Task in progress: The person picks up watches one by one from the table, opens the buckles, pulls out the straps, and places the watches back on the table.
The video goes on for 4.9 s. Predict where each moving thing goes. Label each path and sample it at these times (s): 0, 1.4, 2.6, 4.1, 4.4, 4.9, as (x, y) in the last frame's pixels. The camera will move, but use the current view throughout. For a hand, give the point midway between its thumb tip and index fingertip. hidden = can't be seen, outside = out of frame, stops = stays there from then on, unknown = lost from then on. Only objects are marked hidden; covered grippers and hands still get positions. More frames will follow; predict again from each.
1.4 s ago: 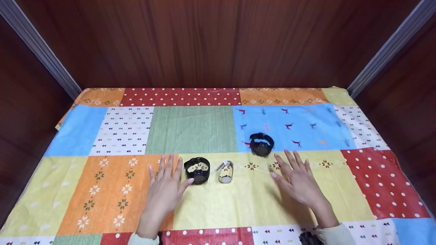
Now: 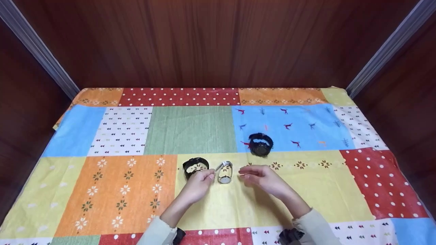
white-strap wristwatch: (225, 174) (226, 173) (230, 148) (231, 150) (232, 152) (232, 154)
left hand: (219, 172) (223, 172) (224, 148) (226, 149) (230, 147) (231, 150)
right hand: (245, 172) (239, 172) (246, 148) (243, 148) (242, 147) (242, 151)

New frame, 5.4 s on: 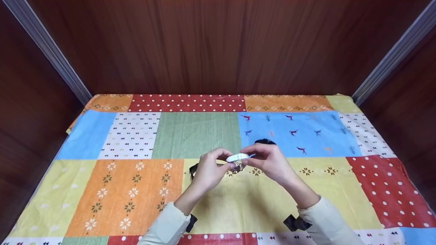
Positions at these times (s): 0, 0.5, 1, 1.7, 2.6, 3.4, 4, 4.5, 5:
right hand: (244, 154) (245, 156) (244, 158) (244, 159) (247, 160) (248, 159) (247, 160) (243, 163) (244, 164)

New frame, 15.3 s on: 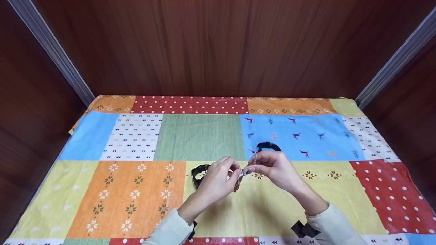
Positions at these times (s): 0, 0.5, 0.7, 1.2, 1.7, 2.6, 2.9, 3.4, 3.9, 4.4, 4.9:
white-strap wristwatch: (241, 176) (242, 175) (242, 175) (241, 176) (241, 177) (240, 177) (240, 176) (240, 174) (240, 171) (238, 168) (236, 161)
left hand: (243, 169) (245, 169) (245, 171) (245, 170) (244, 170) (243, 168) (243, 166) (238, 162) (234, 160) (231, 155) (229, 146)
right hand: (251, 165) (253, 164) (253, 164) (249, 167) (247, 172) (248, 170) (249, 170) (253, 167) (255, 164) (252, 160) (249, 152)

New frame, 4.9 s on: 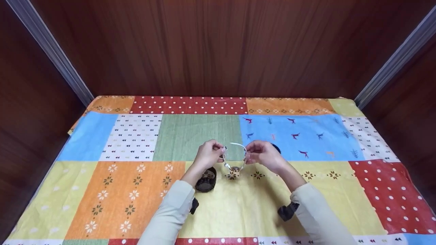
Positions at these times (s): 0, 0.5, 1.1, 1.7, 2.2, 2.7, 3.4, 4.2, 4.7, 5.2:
left hand: (228, 147) (229, 148) (226, 150) (226, 147) (226, 149) (221, 149) (219, 143) (202, 154) (196, 166) (196, 171)
right hand: (248, 153) (247, 153) (247, 152) (246, 150) (247, 151) (250, 150) (249, 148) (233, 159) (225, 171) (221, 175)

